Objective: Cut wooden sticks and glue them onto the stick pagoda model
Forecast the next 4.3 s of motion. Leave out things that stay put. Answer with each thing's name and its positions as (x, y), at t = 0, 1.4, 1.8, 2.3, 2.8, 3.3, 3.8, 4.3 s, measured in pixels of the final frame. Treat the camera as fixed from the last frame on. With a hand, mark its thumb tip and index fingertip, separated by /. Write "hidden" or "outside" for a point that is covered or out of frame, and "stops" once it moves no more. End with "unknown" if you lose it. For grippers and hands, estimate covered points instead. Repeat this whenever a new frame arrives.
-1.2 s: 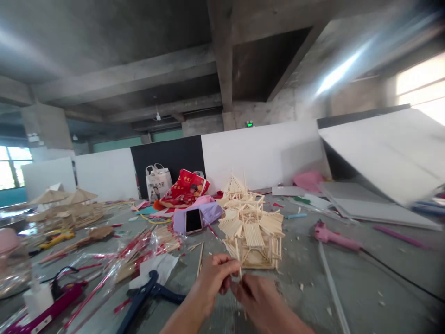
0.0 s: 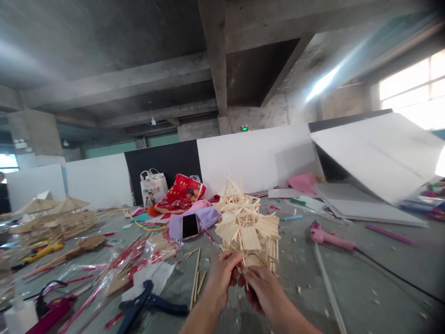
left hand: (244, 252)/(241, 266) (245, 250)/(244, 262) (246, 251)/(244, 262) (244, 250)/(244, 264) (245, 250)/(248, 257) stops
right hand: (243, 268)/(240, 285) (245, 265)/(242, 282) (245, 264)/(242, 280) (242, 264)/(243, 282) (240, 259)/(243, 282) stops

